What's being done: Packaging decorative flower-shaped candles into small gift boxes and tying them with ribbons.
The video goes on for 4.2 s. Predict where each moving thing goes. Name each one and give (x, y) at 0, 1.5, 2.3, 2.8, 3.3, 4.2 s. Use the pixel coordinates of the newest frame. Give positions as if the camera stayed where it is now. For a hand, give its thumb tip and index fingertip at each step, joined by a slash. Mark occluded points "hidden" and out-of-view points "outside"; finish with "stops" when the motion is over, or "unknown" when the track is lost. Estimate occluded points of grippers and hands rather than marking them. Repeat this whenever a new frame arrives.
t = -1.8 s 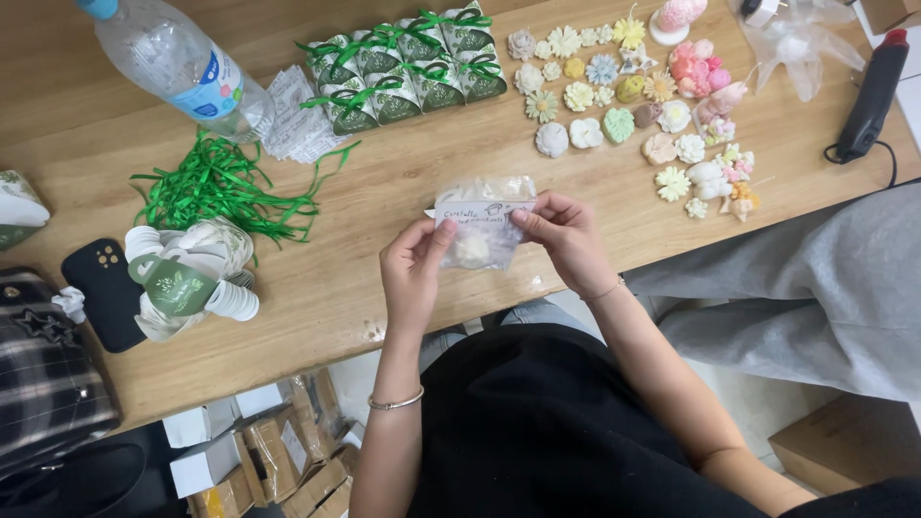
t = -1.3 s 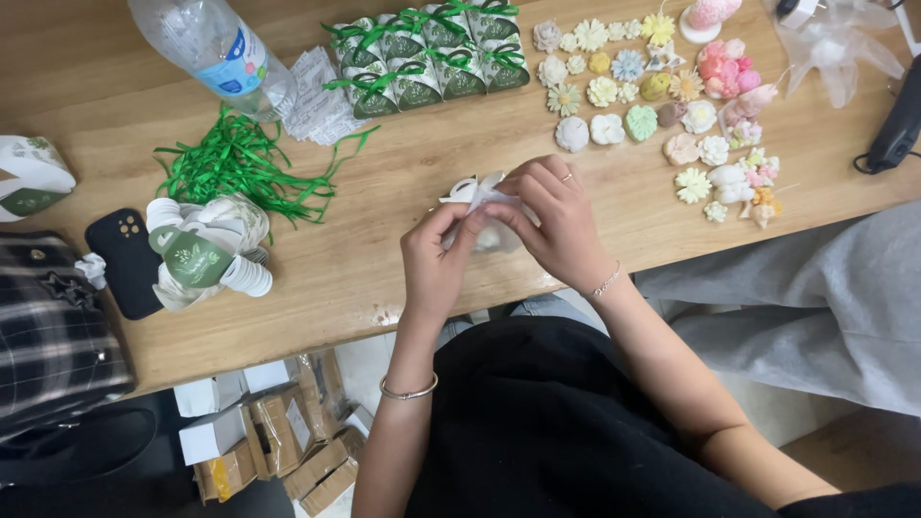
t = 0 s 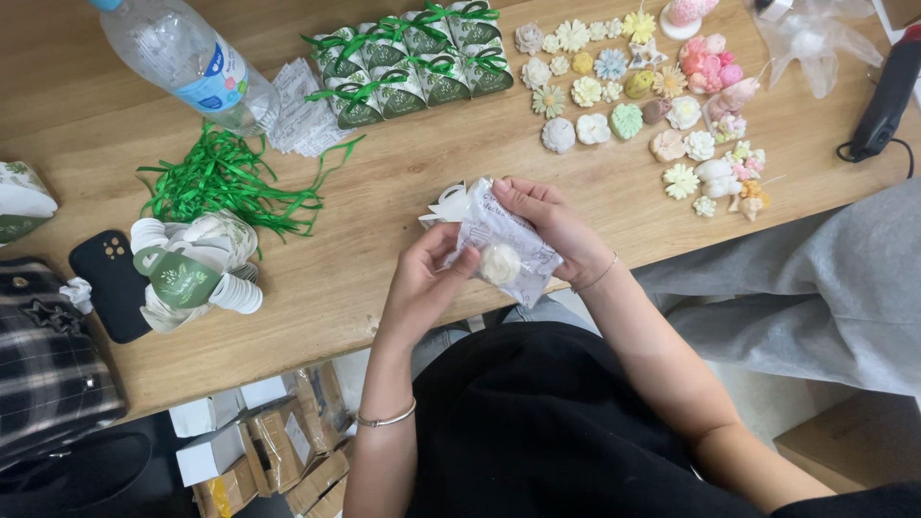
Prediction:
white flower candle in clear labeled bag: (504, 248) (454, 244) (482, 224) (484, 225) (471, 235) (463, 234)
left hand: (479, 250)/(482, 232) (465, 243)/(425, 227) (442, 226)/(440, 231) (443, 221)/(437, 225) (481, 248)/(464, 218) (476, 248)/(452, 227)
right hand: (505, 186)/(486, 197) (512, 219)/(481, 219) (498, 238)/(508, 203) (502, 233)/(510, 202) (495, 238)/(494, 202) (508, 204)/(489, 208)

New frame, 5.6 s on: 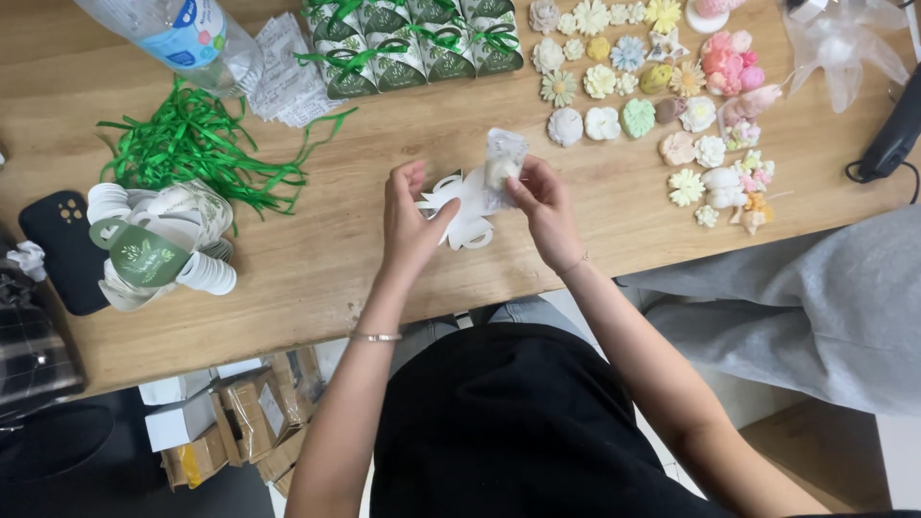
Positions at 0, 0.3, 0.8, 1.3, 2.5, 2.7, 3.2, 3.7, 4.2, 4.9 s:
white flower candle in clear labeled bag: (502, 167) (465, 194) hidden hidden hidden hidden hidden hidden hidden hidden
green and white paper gift box: (463, 207) (457, 213) (456, 214) (459, 223) (441, 208) (439, 187) (432, 187) (445, 178) (444, 180) (440, 195)
left hand: (452, 198)/(415, 164) (442, 207)/(429, 167) (437, 215)/(426, 203) (471, 230)/(444, 189) (467, 244)/(415, 199) (450, 226)/(384, 192) (429, 197)/(417, 165) (435, 185)/(428, 171) (442, 191)/(433, 180) (443, 200)/(431, 192)
right hand: (511, 180)/(505, 166) (474, 196)/(466, 180) (466, 214)/(457, 201) (467, 216)/(467, 202) (461, 221)/(458, 207) (463, 202)/(459, 188) (447, 197)/(438, 186) (452, 190)/(444, 183) (460, 190)/(452, 170) (464, 194)/(467, 161)

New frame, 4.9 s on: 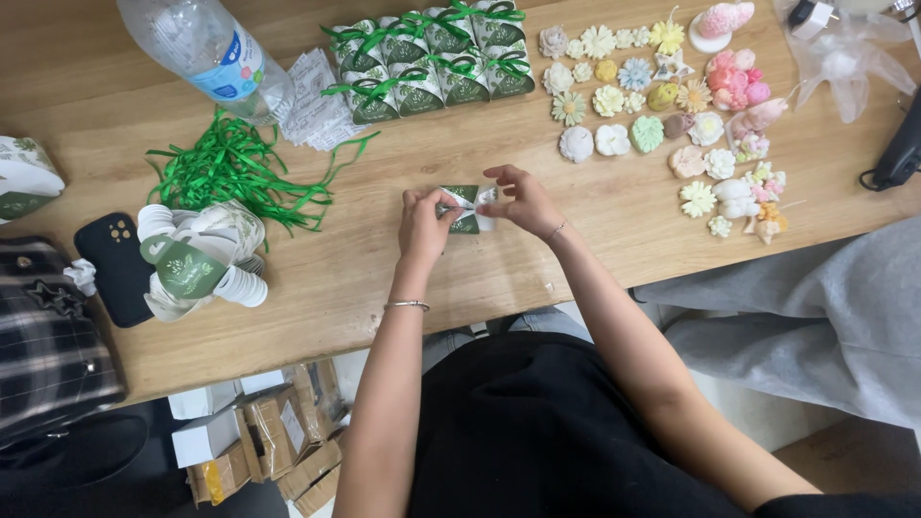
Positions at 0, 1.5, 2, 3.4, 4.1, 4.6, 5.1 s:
green and white paper gift box: (463, 209) (467, 223) (462, 229) (454, 210) (471, 205) stops
green ribbon strand: hidden hidden hidden (380, 191) (495, 265) (506, 253) (491, 259)
left hand: (462, 214)/(451, 206) (465, 239)/(458, 231) (359, 239)/(357, 237) (374, 181)/(370, 174) (495, 265)/(502, 272) (468, 221)/(464, 208) (466, 185)/(470, 179)
right hand: (483, 207)/(485, 175) (472, 224)/(468, 216) (465, 235)/(458, 230) (430, 208)/(417, 167) (516, 250)/(504, 247) (506, 213)/(503, 218) (486, 201)/(485, 205)

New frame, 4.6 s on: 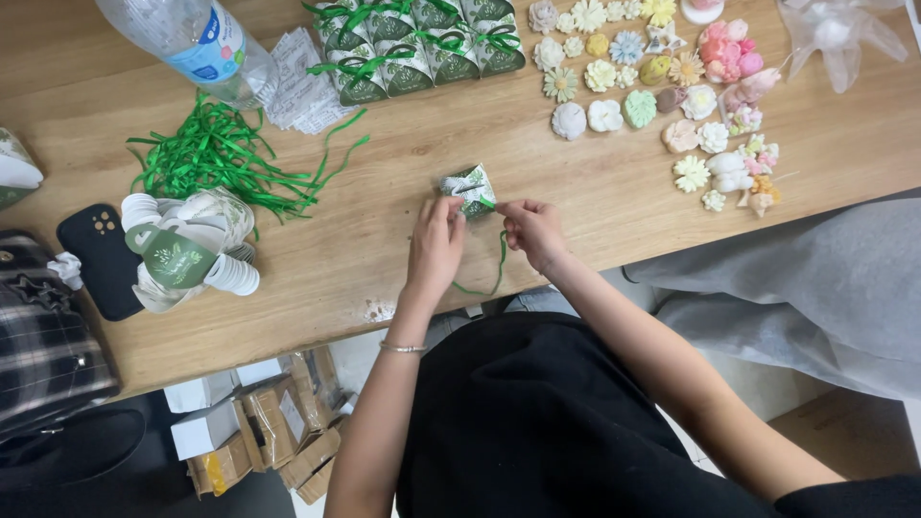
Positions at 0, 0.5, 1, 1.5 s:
green ribbon strand: (502, 248) (486, 253) (492, 252) (484, 210)
left hand: (463, 216)/(459, 203) (459, 178)/(464, 172) (465, 193)/(470, 188) (399, 167)/(397, 168)
right hand: (502, 207)/(498, 211) (481, 194)/(480, 198) (477, 196)/(475, 199) (512, 238)/(504, 218)

